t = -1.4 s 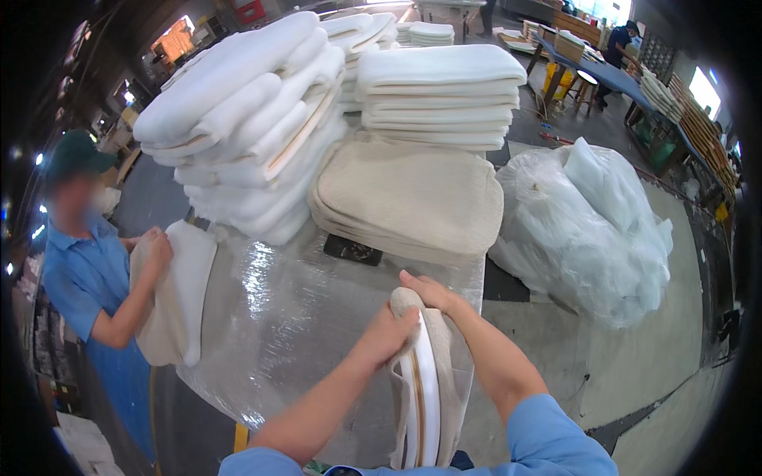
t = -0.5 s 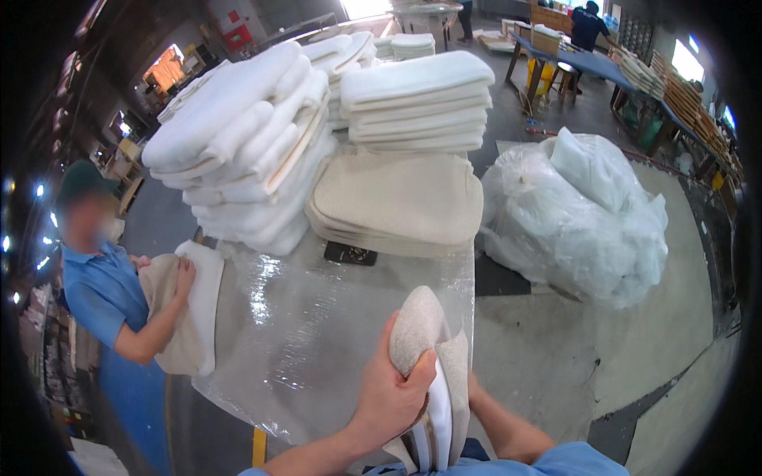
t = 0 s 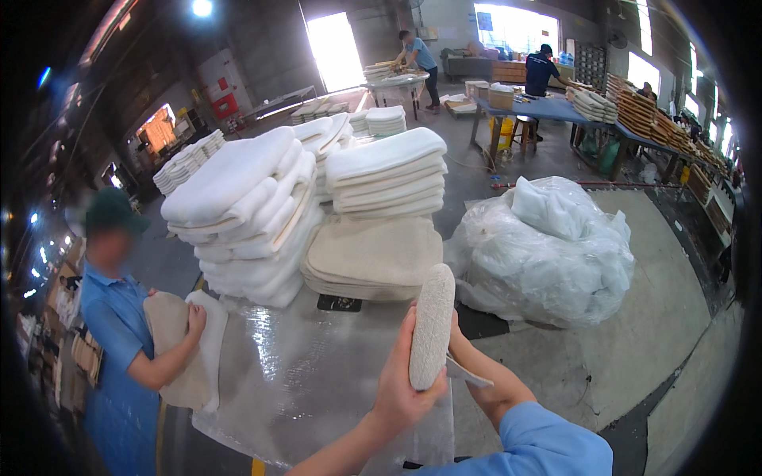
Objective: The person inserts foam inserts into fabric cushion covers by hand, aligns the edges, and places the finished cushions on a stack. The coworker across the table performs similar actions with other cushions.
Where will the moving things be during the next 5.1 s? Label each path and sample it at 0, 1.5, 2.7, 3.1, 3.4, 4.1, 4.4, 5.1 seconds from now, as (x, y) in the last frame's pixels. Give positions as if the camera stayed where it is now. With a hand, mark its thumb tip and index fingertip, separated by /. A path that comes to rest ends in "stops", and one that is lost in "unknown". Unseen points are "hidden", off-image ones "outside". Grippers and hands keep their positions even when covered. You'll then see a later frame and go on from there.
beige covered cushion: (433, 333) (345, 439) (333, 427) (365, 417) (375, 412) (403, 382) stops
left hand: (439, 369)/(411, 311) outside outside/(270, 471) outside/(356, 473) outside/(377, 454) (360, 324)/(348, 311) (383, 318)/(380, 304) (380, 313)/(381, 305)
right hand: (426, 302)/(419, 297) (371, 365)/(373, 373) (402, 382)/(383, 358) (379, 350)/(369, 327) (378, 332)/(379, 315) (387, 326)/(384, 317) (401, 324)/(396, 321) (388, 312)/(391, 319)

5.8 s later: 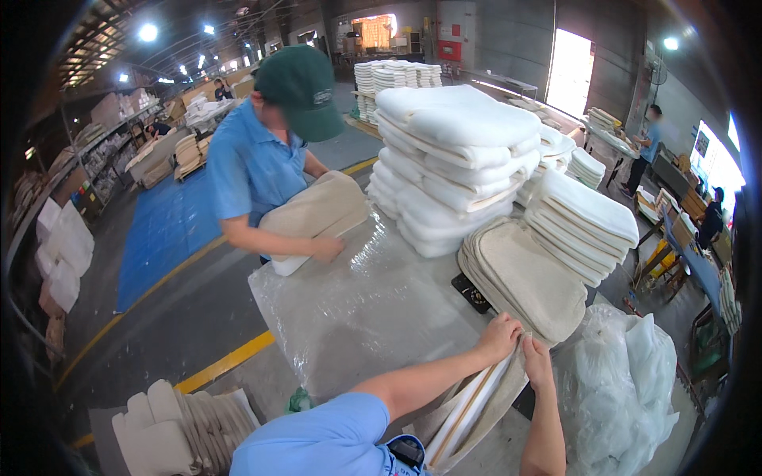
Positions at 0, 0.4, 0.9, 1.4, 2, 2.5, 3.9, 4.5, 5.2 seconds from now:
beige covered cushion: (474, 405) (471, 406) (453, 407) (472, 415) (383, 457) outside outside outside outside
left hand: (519, 330)/(520, 326) (521, 332)/(518, 332) (495, 335)/(492, 337) (410, 424)/(408, 419) (296, 463)/(324, 466) outside outside outside outside
right hand: (526, 334)/(516, 346) (514, 350)/(514, 356) (516, 324)/(508, 328) (546, 362)/(535, 359) (467, 405)/(482, 392) outside/(289, 465) outside outside outside

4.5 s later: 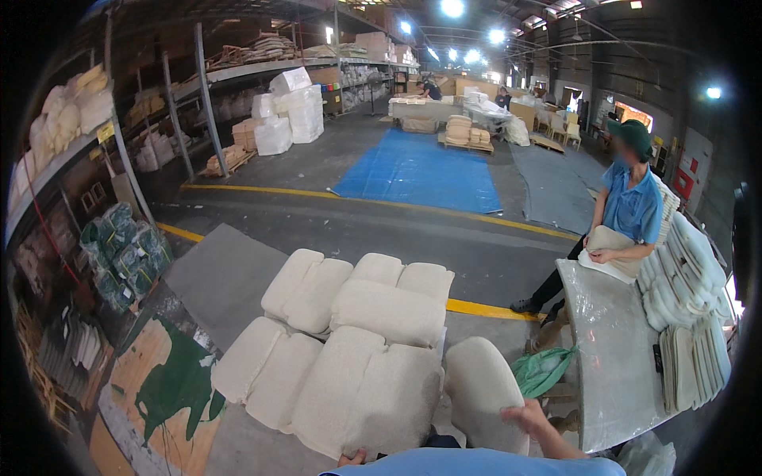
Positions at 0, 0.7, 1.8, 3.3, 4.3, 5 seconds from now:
beige covered cushion: (486, 395) (371, 364) (378, 378) (387, 384) stops
left hand: (364, 441)/(360, 444) (322, 428)/(305, 428) (365, 389)/(367, 396) (571, 423)/(570, 416) (624, 398)/(621, 397) (645, 382)/(640, 383)
right hand: (503, 412)/(503, 408) (382, 343)/(380, 334) (465, 429)/(467, 413) (589, 472)/(586, 466) unknown

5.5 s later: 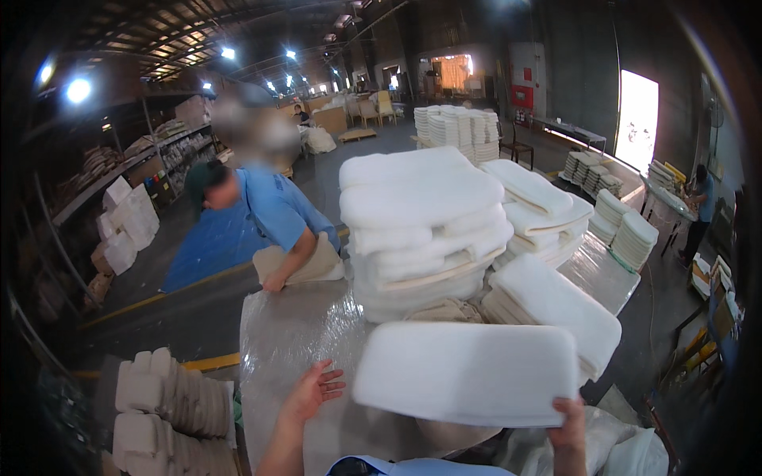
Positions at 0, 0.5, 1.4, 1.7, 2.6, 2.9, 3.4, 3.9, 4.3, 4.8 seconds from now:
white foam insert: (467, 372) (343, 436) (301, 436) (301, 437) (299, 435) (297, 438) (293, 436) (291, 434) (319, 439) (308, 432)
beige fabric cover: (446, 314) (446, 314) (446, 314) (446, 314) (449, 369) (444, 372) (438, 350) (340, 400) (338, 411) (338, 411)
left hand: (318, 365)/(332, 365) (247, 441)/(261, 448) (241, 393)/(235, 393) (288, 420)/(275, 403) (367, 467)/(368, 446) (299, 447)/(288, 428) (218, 429)/(215, 420) (241, 407)/(241, 401) (252, 402)/(260, 406) (235, 381)/(252, 386)
right hand: (558, 407)/(555, 380) (413, 437)/(408, 416) (358, 469)/(374, 459) (414, 401)/(423, 394) (417, 382)/(424, 371) (418, 381)/(421, 373) (476, 357)/(482, 354) (348, 407)/(352, 399) (367, 438)/(379, 441) (363, 470)/(367, 456)

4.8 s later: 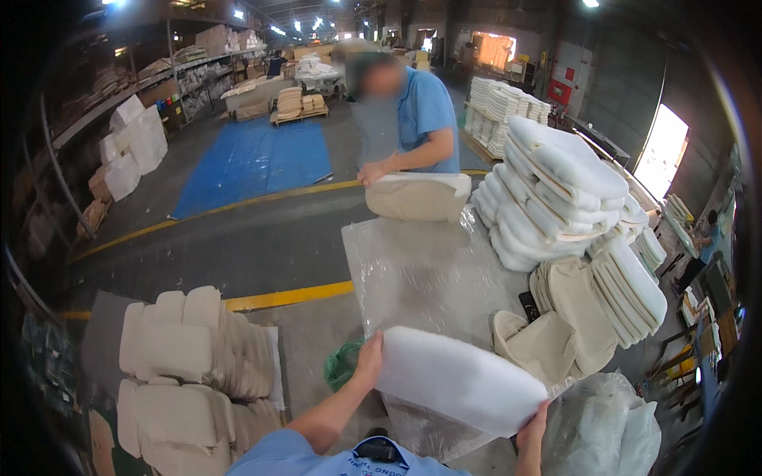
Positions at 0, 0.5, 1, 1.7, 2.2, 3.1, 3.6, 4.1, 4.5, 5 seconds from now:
white foam insert: (460, 381) (445, 393) (445, 401) (428, 417) (428, 416) (422, 417) (423, 418) (420, 419) (428, 418) (428, 427)
beige fabric cover: (538, 343) (538, 343) (538, 343) (538, 343) (522, 336) (485, 368) (488, 368) (485, 371) (493, 370) (517, 360)
left hand: (375, 331)/(386, 336) (410, 341)/(409, 326) (446, 422)/(456, 402) (421, 432)/(436, 423) (421, 434)/(439, 421) (422, 430)/(433, 422) (423, 434)/(436, 425) (420, 435)/(434, 425) (422, 434)/(437, 424) (428, 439)/(440, 430)
right hand: (543, 399)/(531, 390) (523, 420)/(517, 411) (525, 416)/(504, 411) (516, 398)/(519, 394) (502, 332)/(503, 326) (498, 400)/(515, 391) (509, 409)/(527, 403) (508, 407)/(520, 407) (510, 410)/(519, 409) (540, 347)/(548, 335)

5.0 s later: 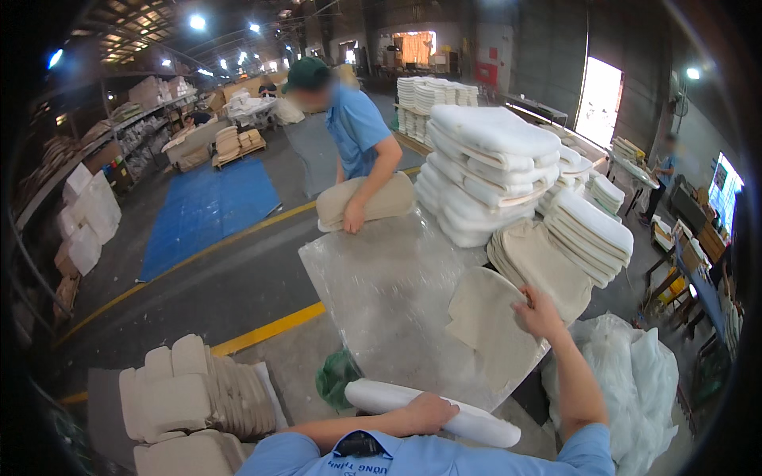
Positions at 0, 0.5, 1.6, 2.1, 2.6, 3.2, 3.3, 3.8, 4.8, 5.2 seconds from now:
white foam insert: (433, 412) (439, 415) (416, 405) stops
beige fabric cover: (494, 324) (505, 326) (481, 330) (464, 300) (516, 362) (507, 398) (461, 425) (436, 421) (454, 410) (454, 413)
left hand: (436, 423)/(444, 411) (441, 429)/(446, 419) (464, 338)/(471, 342) (462, 273)/(477, 272) (538, 350)/(551, 353) (480, 383)/(496, 393) (475, 388)/(494, 400) (413, 402)/(424, 410) (406, 401)/(420, 402) (411, 397)/(421, 403)
right hand: (516, 308)/(521, 295) (534, 333)/(542, 316) (485, 312)/(488, 313) (470, 352)/(470, 351) (546, 342)/(537, 332) (609, 407)/(599, 396) (580, 392)/(576, 388) (422, 367)/(417, 389) (392, 412)/(384, 392) (401, 369)/(396, 378)

